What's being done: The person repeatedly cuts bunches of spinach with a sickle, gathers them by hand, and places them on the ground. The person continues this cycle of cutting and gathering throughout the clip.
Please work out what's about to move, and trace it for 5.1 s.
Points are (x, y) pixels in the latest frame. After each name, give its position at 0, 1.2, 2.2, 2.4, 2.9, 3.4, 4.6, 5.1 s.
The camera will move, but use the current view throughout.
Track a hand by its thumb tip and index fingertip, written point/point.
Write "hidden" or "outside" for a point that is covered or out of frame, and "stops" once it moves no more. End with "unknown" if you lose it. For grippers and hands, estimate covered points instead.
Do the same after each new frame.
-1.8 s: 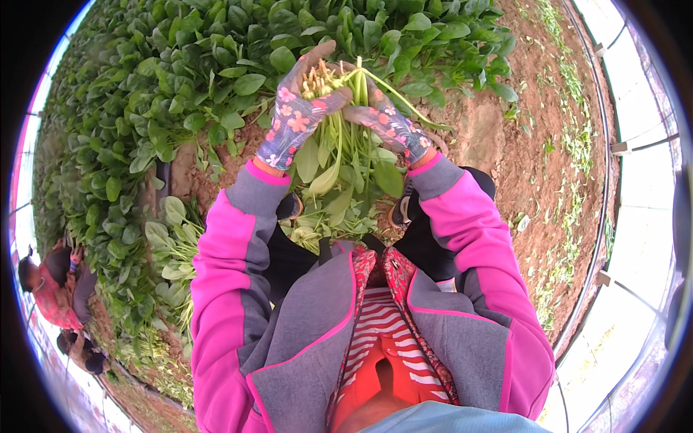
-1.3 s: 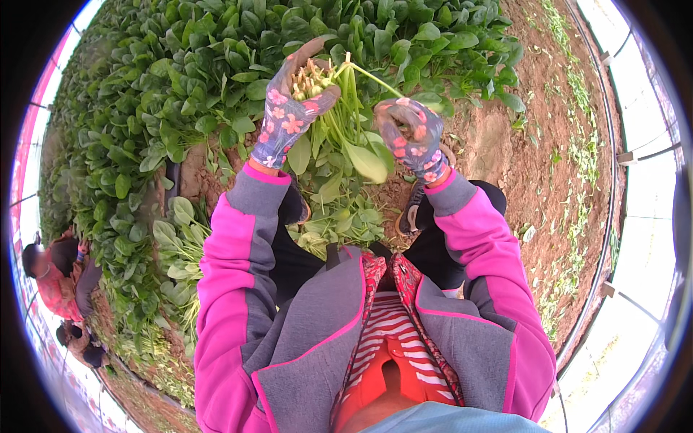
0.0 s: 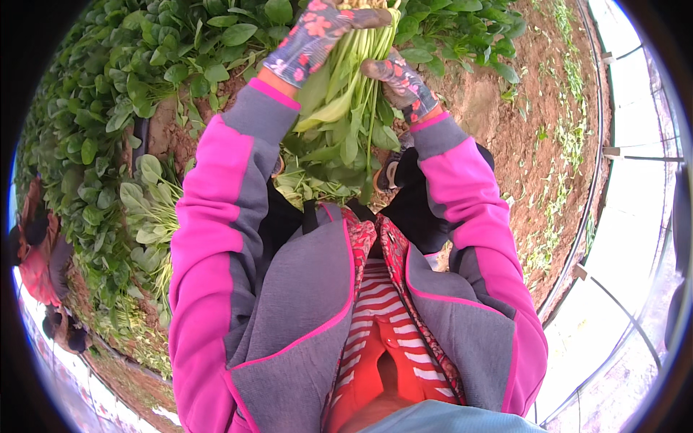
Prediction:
large neat spinach bunch: (349, 87) (448, 97) (406, 58) (385, 43) (346, 59) (338, 62) (338, 68) (332, 68)
left hand: (385, 13)/outside (392, 51)/(401, 23) (416, 54)/outside (411, 52)/outside (321, 14)/outside (310, 6)/outside (320, 22)/outside (338, 41)/outside
right hand: (359, 62)/(351, 46) (511, 59)/(485, 26) (421, 29)/(416, 20) (375, 39)/(399, 13) (411, 36)/(421, 1) (341, 34)/outside (376, 13)/(371, 8) (378, 17)/(370, 24)

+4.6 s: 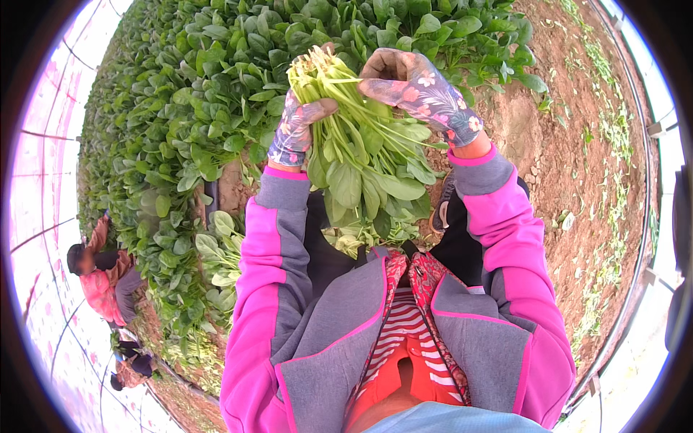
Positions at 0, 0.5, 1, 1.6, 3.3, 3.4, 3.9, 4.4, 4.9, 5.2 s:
large neat spinach bunch: (355, 135) (349, 137) (348, 137) (345, 137) (366, 150) (367, 149) (377, 153) (386, 143) (389, 146) (395, 140)
left hand: (327, 101)/(324, 61) (346, 114)/(337, 61) (354, 116)/(341, 61) (344, 119)/(333, 64) (338, 89)/(348, 80) (338, 86)/(348, 74) (331, 92)/(334, 75) (341, 80)/(322, 56) (345, 85)/(339, 55) (334, 75)/(335, 51)
right hand: (360, 87)/(360, 80) (362, 91)/(364, 94) (372, 83)/(367, 89) (367, 104)/(365, 77) (363, 116)/(353, 92) (369, 112)/(356, 98) (409, 101)/(373, 109) (409, 106)/(386, 103) (436, 105)/(400, 102) (436, 107)/(403, 103)

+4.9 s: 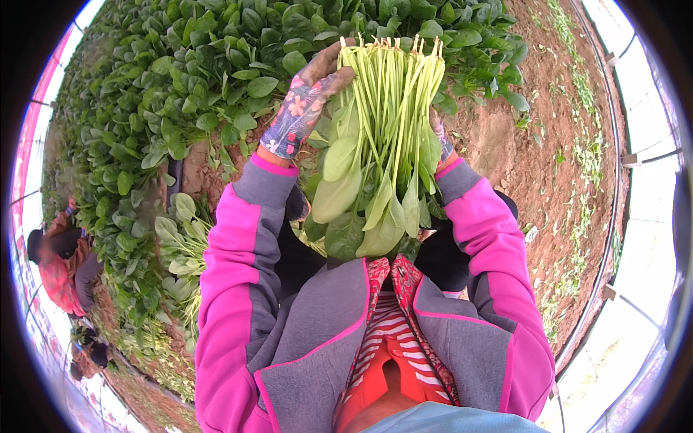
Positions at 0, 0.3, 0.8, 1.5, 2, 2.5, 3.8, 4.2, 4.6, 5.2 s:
large neat spinach bunch: (379, 141) (386, 136) (386, 140) (388, 140) (389, 137) (385, 138) (384, 135) (379, 138) (381, 150) (371, 153)
left hand: (348, 72)/(346, 41) (338, 59)/(343, 36) (342, 60)/(336, 54) (266, 43)/(283, 40) (343, 71)/(341, 43) (347, 68)/(348, 46) (294, 78)/(298, 67) (347, 60)/(322, 33) (368, 90)/(375, 70) (318, 55)/(313, 54)
right hand: (431, 107)/(394, 99) (431, 109)/(397, 101) (423, 115)/(394, 106) (432, 111)/(401, 103) (425, 112)/(395, 104) (422, 121)/(390, 111) (422, 111)/(396, 102) (420, 118)/(391, 107) (401, 132)/(374, 117) (410, 130)/(380, 118)

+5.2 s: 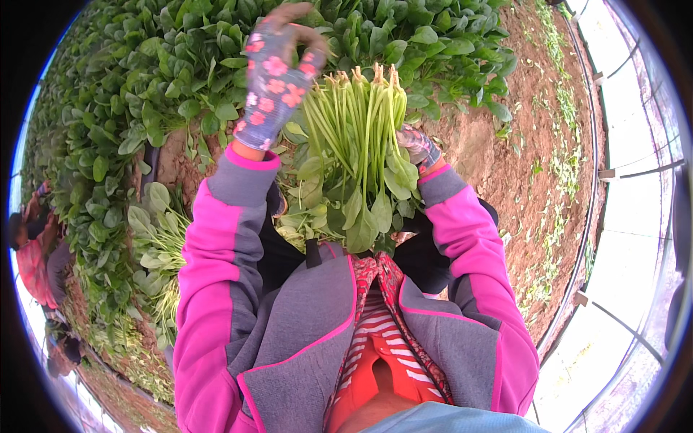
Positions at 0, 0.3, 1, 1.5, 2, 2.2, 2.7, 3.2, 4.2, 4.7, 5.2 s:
large neat spinach bunch: (357, 152) (364, 149) (361, 148) (357, 123) (314, 84) (282, 84) (132, 227) (159, 242) (165, 243) (167, 232) hidden
left hand: (320, 47)/(315, 46) (270, 60)/(277, 45) (278, 43)/(274, 30) (375, 101)/(344, 38) (366, 58)/outside (315, 24)/outside (66, 221)/(53, 202) (178, 240)/(186, 224) (194, 253)/(179, 234) (184, 240)/(176, 222) (257, 166)/(262, 156)
right hand: (399, 132)/(369, 118) (407, 128)/(374, 114) (404, 128)/(374, 113) (368, 87)/(357, 76) (347, 77)/(347, 54) (324, 45)/(333, 9) (290, 62)/(297, 29) (325, 107)/(333, 91) (380, 128)/(384, 115) (476, 171)/(469, 173) (413, 217)/(414, 222)

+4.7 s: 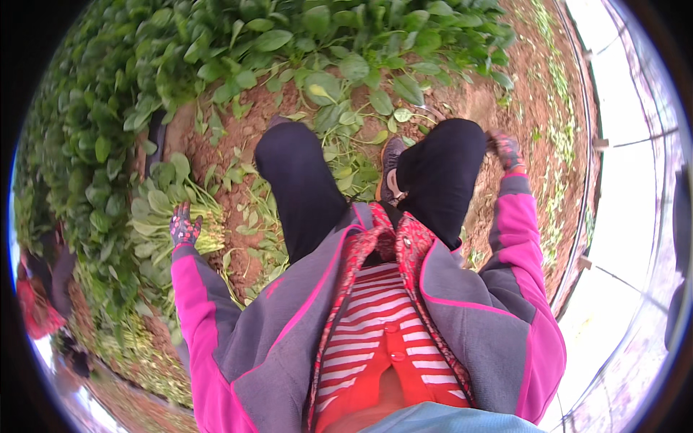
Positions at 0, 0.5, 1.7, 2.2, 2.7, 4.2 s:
sickle with wooden handle: (430, 121) (430, 121) (425, 75) (411, 64) (402, 80) (405, 80)
loose spinach bunch: hidden hidden (346, 30) (343, 30) (346, 29) (335, 40)
left hand: (198, 218)/(188, 199) (285, 126)/(287, 117) (358, 49)/(354, 48) (357, 48)/(352, 47) (359, 46)/(355, 48) (352, 76)/(357, 51)
right hand: (492, 129)/(484, 132) (427, 180)/(428, 186) (406, 104)/(398, 104) (384, 92)/(387, 93) (378, 110)/(374, 109) (379, 114)/(372, 117)

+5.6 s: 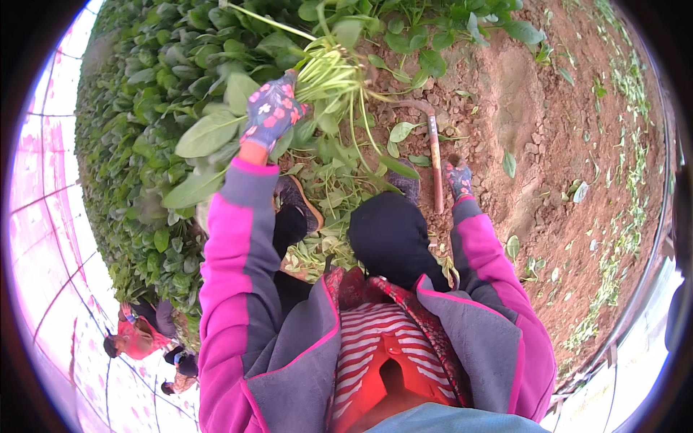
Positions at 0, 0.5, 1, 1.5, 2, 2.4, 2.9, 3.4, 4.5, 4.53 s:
loose spinach bunch: (292, 92) (223, 135) (221, 147) (340, 60) (338, 95) (336, 92) (331, 82) (306, 99) (312, 110) (310, 110)
left hand: (303, 109)/(298, 92) (237, 158)/(212, 128) (236, 197)/(209, 146) (192, 204)/(171, 166) (203, 180)/(210, 163) (236, 183)/(232, 168) (243, 180)/(239, 172) (259, 162)/(262, 146) (210, 177)/(204, 168) (202, 178)/(199, 170)
right hand: (441, 161)/(449, 155) (418, 124)/(411, 107) (265, 189)/(243, 156) (356, 84)/(345, 60) (362, 111)/(353, 97) (353, 114)/(347, 92) (358, 109)/(352, 77) (320, 119)/(296, 70) (315, 113)/(291, 88) (311, 113)/(291, 87)

